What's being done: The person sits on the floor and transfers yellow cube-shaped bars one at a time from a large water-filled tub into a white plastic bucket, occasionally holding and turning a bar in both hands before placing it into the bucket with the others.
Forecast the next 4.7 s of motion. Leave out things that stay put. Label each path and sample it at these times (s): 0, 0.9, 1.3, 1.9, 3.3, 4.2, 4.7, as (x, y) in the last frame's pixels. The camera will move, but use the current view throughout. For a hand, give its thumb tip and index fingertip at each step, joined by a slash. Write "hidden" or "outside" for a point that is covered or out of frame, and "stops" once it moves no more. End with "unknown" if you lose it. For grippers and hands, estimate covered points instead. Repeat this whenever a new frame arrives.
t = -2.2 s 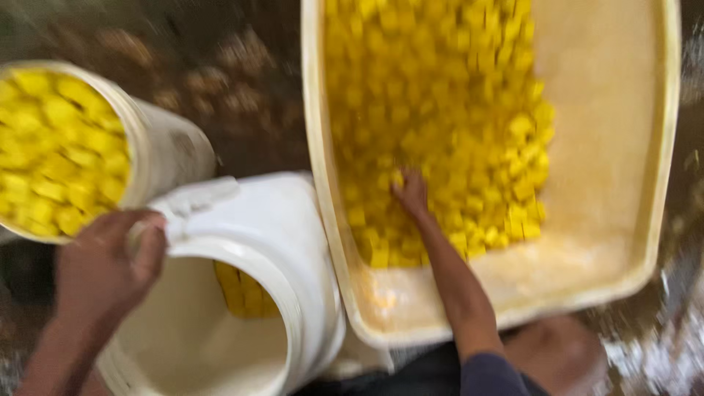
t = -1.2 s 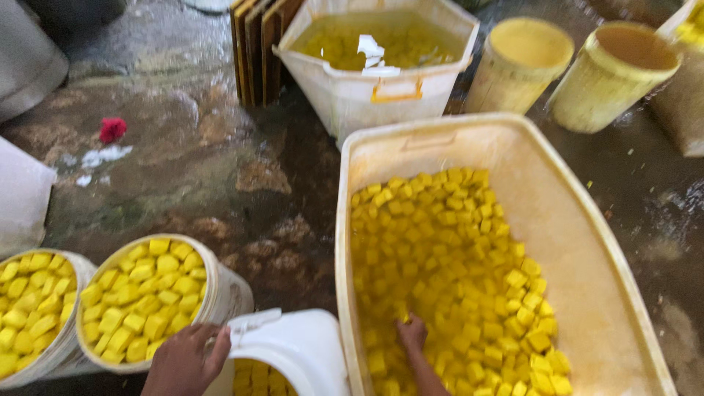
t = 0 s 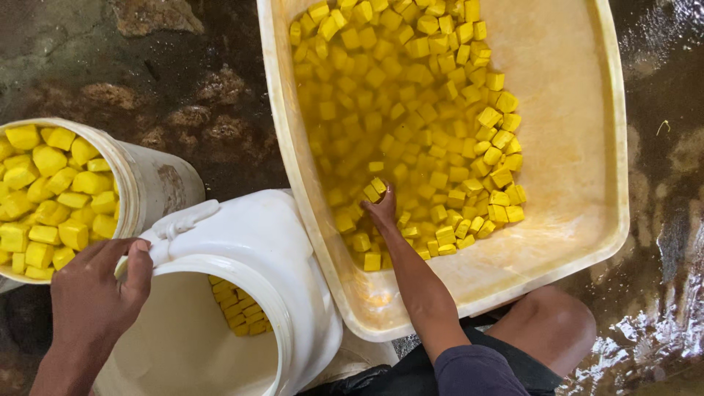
white plastic wide-mouth container: (220, 303) (207, 320) (206, 327) (186, 324) (133, 325) (188, 318) (204, 309)
handful of yellow cubes: (374, 190) (360, 190) (351, 170) (170, 328) hidden hidden hidden
left hand: (141, 248)/(139, 249) (135, 244)/(133, 243) (140, 238)/(135, 231) (59, 206)/(67, 193) (73, 190)/(61, 173) (143, 267)/(154, 208) (128, 240)/(140, 214)
right hand: (355, 197)/(377, 173) (351, 186)/(356, 175) (356, 175)/(347, 154) (167, 373)/(166, 289) (267, 226)/(258, 202) (362, 198)/(362, 173) (368, 217)/(369, 197)

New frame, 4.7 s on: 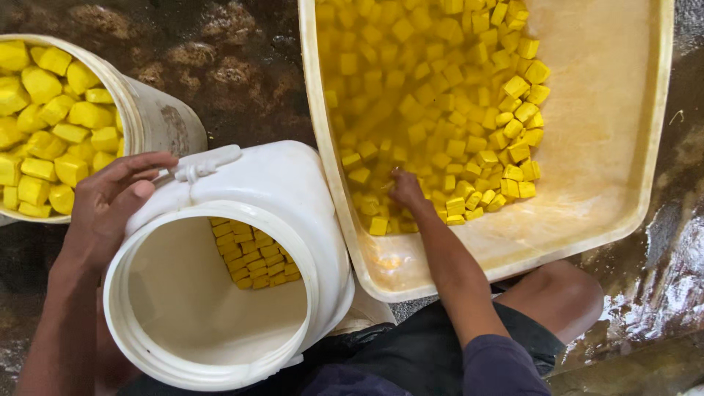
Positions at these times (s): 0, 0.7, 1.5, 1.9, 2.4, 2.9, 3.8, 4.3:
white plastic wide-mouth container: (229, 264) (227, 255) (218, 261) (210, 269) (152, 275) (168, 268) (204, 262) (208, 276)
handful of yellow cubes: hidden hidden (416, 176) (199, 254) hidden hidden hidden hidden
left hand: (154, 187)/(163, 160) (174, 173)/(172, 150) (144, 147)/(156, 131) (121, 136)/(131, 112) (73, 137)/(78, 106) (125, 139)/(124, 106) (148, 133)/(143, 100) (108, 191)/(132, 154)
right hand: (384, 185)/(387, 164) (350, 185)/(352, 169) (424, 197)/(414, 152) (189, 246)/(201, 231) (247, 158)/(250, 146) (262, 157)/(264, 149) (261, 175)/(265, 172) (375, 179)/(356, 162)

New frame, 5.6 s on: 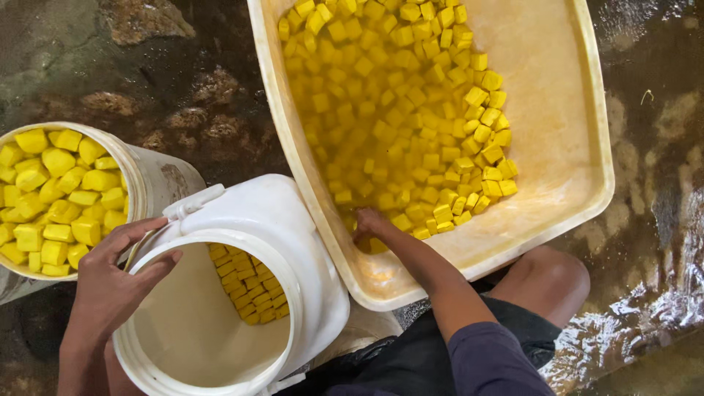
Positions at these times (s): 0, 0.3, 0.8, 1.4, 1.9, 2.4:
white plastic wide-mouth container: (231, 288) (233, 281) (241, 255) (244, 254) (235, 272) (243, 278)
handful of yellow cubes: hidden hidden hidden (353, 223) (368, 224) (357, 189)
left hand: (178, 256)/(162, 221) (176, 257)/(159, 225) (175, 255)/(158, 222) (176, 256)/(161, 225) (175, 249)/(161, 221) (176, 249)/(137, 217)
right hand: (350, 246)/(352, 219) (356, 241)/(356, 230) (356, 235)/(349, 224) (356, 242)/(344, 211) (355, 219)/(349, 211) (357, 178)/(349, 154)

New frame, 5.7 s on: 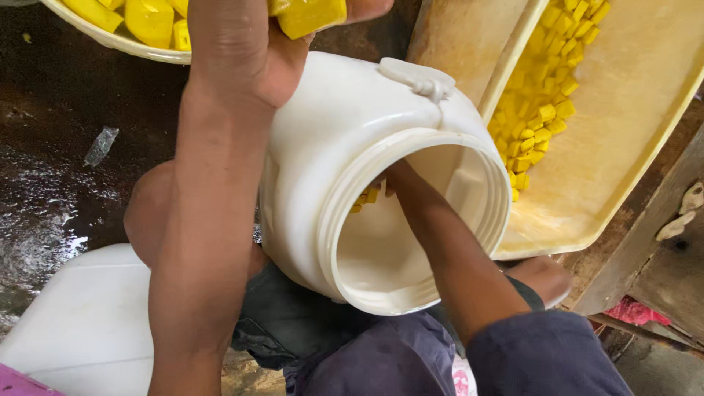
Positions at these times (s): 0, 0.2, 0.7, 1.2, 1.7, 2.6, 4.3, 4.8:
handful of yellow cubes: hidden (318, 32) (383, 106) (364, 153) (280, 17) hidden (264, 7) hidden
yellow cube: hidden hidden (441, 102) (450, 166) hidden hidden hidden hidden
right hand: (353, 149)/(351, 142) (353, 150)/(347, 141) (445, 149)/(469, 69) (450, 187)/(462, 120) (365, 163)/(365, 150) (365, 150)/(360, 140) (359, 142)/(356, 122) (372, 153)/(370, 143)

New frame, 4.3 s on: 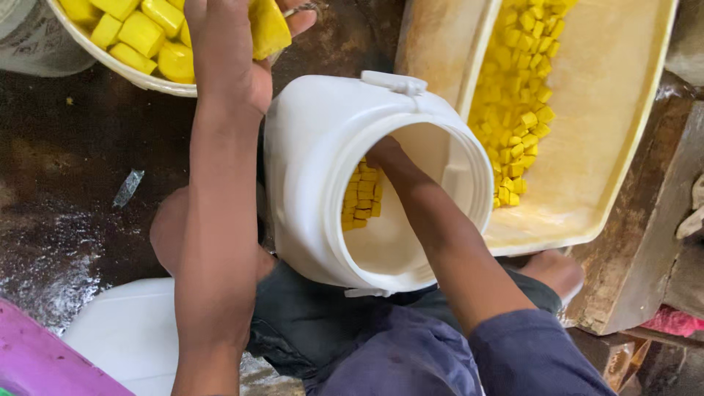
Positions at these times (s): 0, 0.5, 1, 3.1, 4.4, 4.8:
white plastic wide-mouth container: (376, 185) (376, 185) (376, 185) (376, 185) (370, 200) (369, 195)
right hand: (357, 158)/(353, 141) (371, 168)/(368, 160) (366, 180)/(358, 175) (357, 166)/(323, 147) (402, 213)/(403, 196) (404, 211)/(404, 201)

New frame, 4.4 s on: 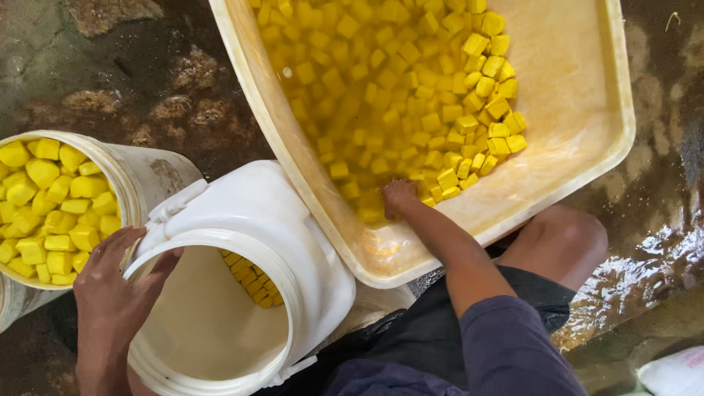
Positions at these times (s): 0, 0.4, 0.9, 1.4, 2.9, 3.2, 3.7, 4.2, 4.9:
white plastic wide-mouth container: (236, 280) (238, 275) (234, 279) (237, 280) (231, 256) stops
handful of yellow cubes: hidden hidden hidden (384, 181) (8, 247) (54, 212) (4, 238) (28, 227) (37, 220)
left hand: (181, 257)/(142, 236) (175, 252)/(140, 231) (175, 248)/(144, 227) (176, 247)/(142, 227) outside outside/(32, 194) outside outside outside/(9, 187)
right hand: (393, 218)/(391, 197) (391, 216)/(391, 203) (375, 221)/(380, 205) (378, 179)/(369, 170) (213, 298)/(192, 291) (269, 213)/(264, 200) (291, 177)/(291, 166) (293, 177)/(294, 168) (288, 173)/(289, 169)

